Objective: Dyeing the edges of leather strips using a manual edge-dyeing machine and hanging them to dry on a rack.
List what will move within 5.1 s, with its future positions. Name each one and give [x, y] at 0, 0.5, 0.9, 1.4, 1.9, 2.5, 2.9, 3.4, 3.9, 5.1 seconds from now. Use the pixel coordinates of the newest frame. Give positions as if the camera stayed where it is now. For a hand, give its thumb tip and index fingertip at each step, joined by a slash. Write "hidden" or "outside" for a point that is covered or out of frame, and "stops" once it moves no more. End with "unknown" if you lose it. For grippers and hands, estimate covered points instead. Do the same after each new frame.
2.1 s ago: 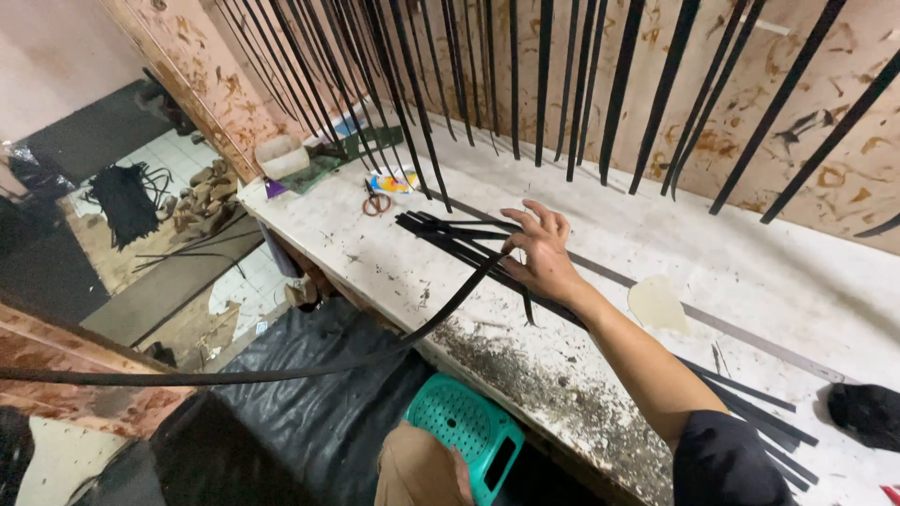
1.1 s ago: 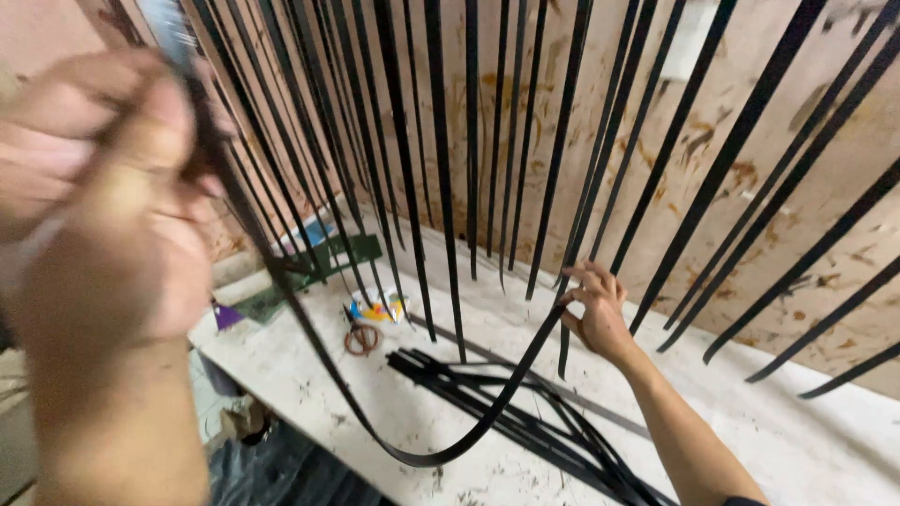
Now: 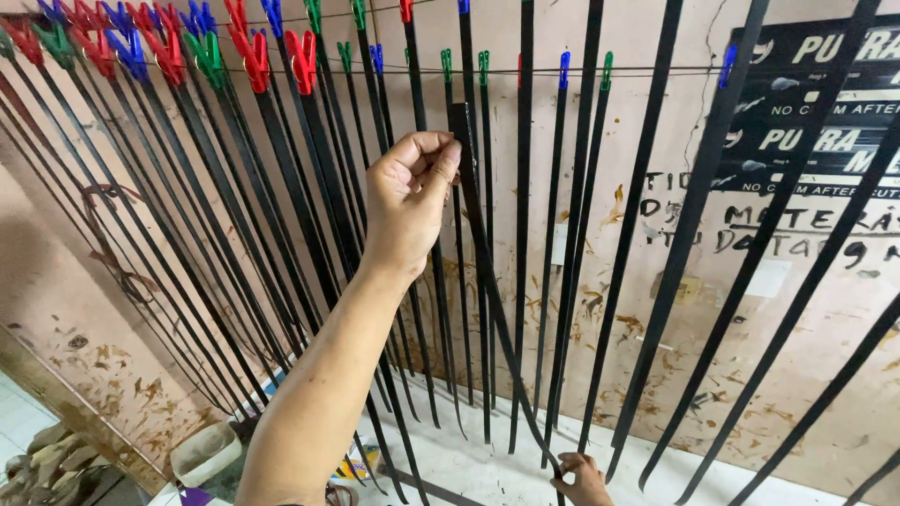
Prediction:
black leather strip: [496, 309] [500, 297] [497, 309] [463, 298] [482, 296] [515, 295] [516, 289] [515, 294] [515, 294] [483, 263]
red clothespin: hidden hidden hidden outside outside [627, 60] [470, 66] [469, 75] [470, 78] hidden
left hand: [458, 153]/[461, 144] [479, 131]/[480, 127] [491, 136]/[492, 134] [479, 147]/[478, 142] [484, 149]/[483, 143] [488, 141]/[493, 132] [470, 137]/[478, 139] [464, 134]/[470, 143] [464, 134]/[471, 132] [450, 393]/[439, 376]

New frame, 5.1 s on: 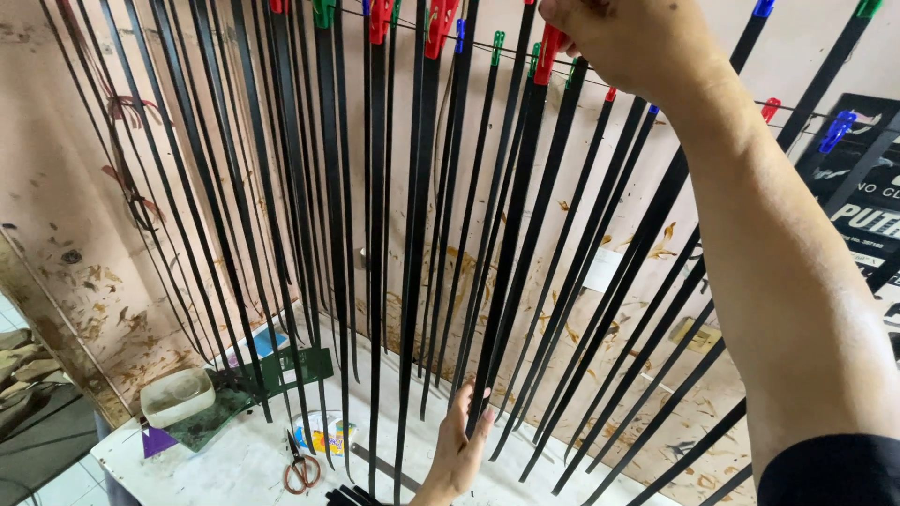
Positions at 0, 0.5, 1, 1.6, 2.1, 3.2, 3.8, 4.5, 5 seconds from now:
black leather strip: [505, 267] [490, 263] [488, 261] [478, 322] [420, 473] stops
left hand: [489, 407]/[468, 382] [481, 427]/[454, 403] [473, 428]/[448, 400] [466, 433]/[446, 400] [462, 449]/[441, 412] outside outside outside outside

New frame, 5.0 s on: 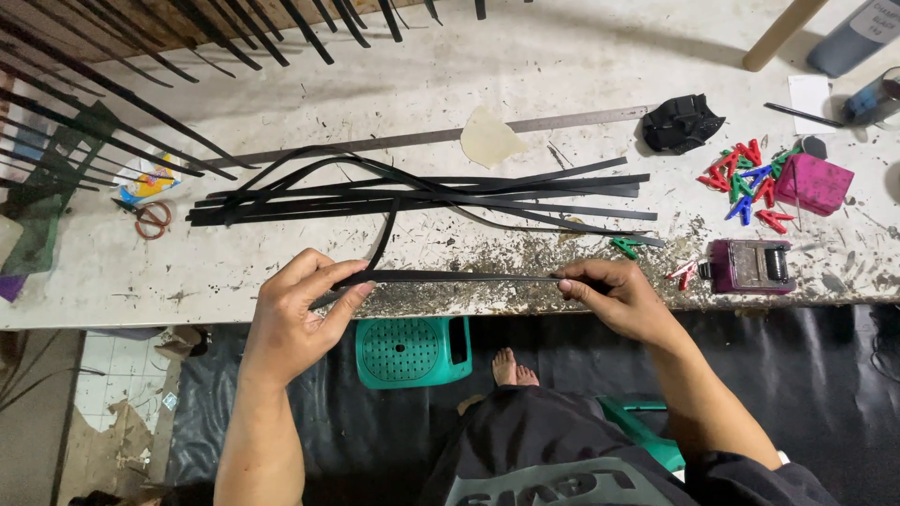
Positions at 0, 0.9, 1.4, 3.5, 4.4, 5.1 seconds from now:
black leather strip: [380, 277] [260, 170] [330, 248] [480, 282] [584, 278] [588, 257]
left hand: [366, 285]/[370, 267] [256, 229]/[258, 203] [242, 222]/[228, 211] [558, 376]/[563, 386] [731, 276]/[725, 269] [724, 273]/[720, 268]
right hand: [561, 283]/[554, 281] [459, 286]/[432, 266] [551, 306]/[553, 305] [705, 258]/[707, 263] [794, 264]/[780, 267] [782, 258]/[772, 258]

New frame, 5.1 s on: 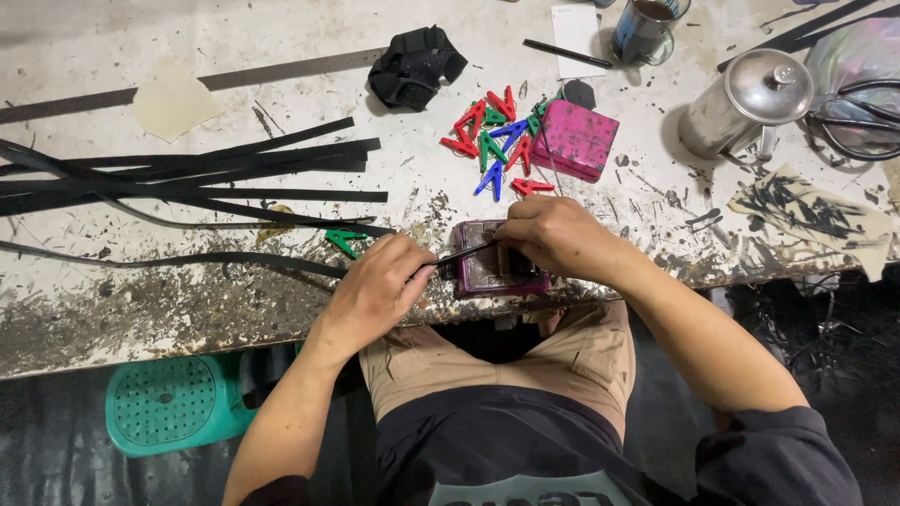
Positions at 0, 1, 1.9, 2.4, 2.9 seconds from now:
black leather strip: [155, 261] [185, 241] [193, 242] [197, 240] [216, 234]
left hand: [431, 271]/[434, 263] [434, 263]/[437, 257] [479, 258]/[483, 256] [484, 260]/[493, 257] [491, 260]/[505, 252]
right hand: [519, 242]/[506, 243] [524, 244]/[512, 243] [559, 244]/[556, 238] [559, 247]/[552, 237] [575, 239]/[569, 241]

